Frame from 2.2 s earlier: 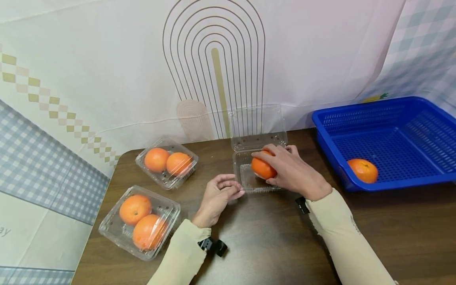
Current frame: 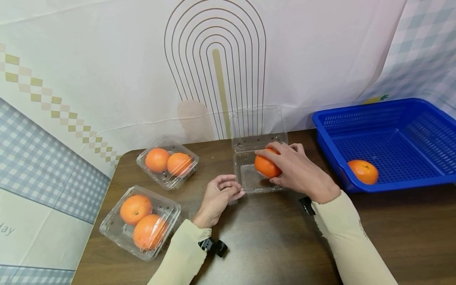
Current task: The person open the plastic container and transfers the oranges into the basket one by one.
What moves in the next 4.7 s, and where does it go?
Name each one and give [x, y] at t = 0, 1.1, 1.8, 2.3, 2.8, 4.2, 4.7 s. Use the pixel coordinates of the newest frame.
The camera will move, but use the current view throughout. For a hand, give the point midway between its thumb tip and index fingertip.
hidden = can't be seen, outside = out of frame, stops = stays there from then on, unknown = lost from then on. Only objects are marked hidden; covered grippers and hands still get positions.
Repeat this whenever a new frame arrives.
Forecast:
orange: [268, 163] [271, 162] [274, 160] [277, 159] [280, 159] [286, 157] [290, 157]
right hand: [263, 168] [267, 167] [270, 165] [274, 164] [276, 162] [281, 161] [284, 162]

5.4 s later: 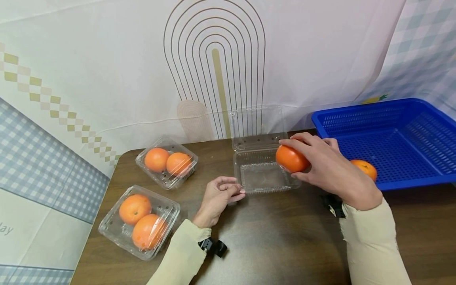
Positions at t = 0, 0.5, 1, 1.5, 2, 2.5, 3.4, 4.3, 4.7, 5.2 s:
orange: [293, 157] [297, 156] [300, 156] [303, 156] [309, 155] [311, 155] [320, 154] [330, 154] [334, 154] [341, 154]
right hand: [287, 161] [291, 160] [293, 160] [296, 159] [300, 158] [304, 158] [312, 157] [322, 156] [325, 155] [332, 154]

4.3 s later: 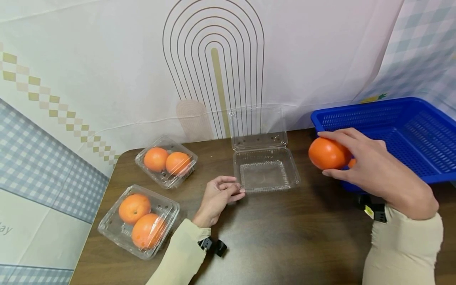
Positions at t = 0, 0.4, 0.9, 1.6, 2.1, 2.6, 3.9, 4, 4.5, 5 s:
orange: [329, 154] [333, 153] [340, 153] [345, 153] [349, 154] [354, 155] [363, 158] [364, 158] [367, 159] [368, 161]
right hand: [321, 155] [325, 154] [331, 153] [336, 152] [340, 152] [345, 153] [354, 154] [355, 154] [359, 156] [361, 158]

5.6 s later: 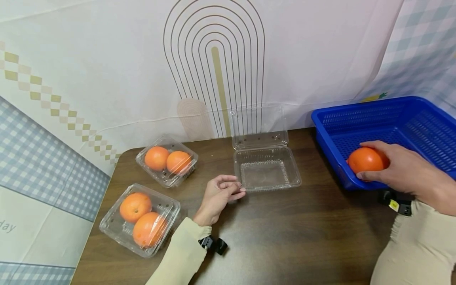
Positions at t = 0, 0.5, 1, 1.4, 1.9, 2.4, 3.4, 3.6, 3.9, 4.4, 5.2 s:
orange: [368, 162] [367, 163] [367, 163] [366, 163] [366, 163] [366, 163] [364, 166] [363, 166] [362, 168] [362, 169] [357, 169]

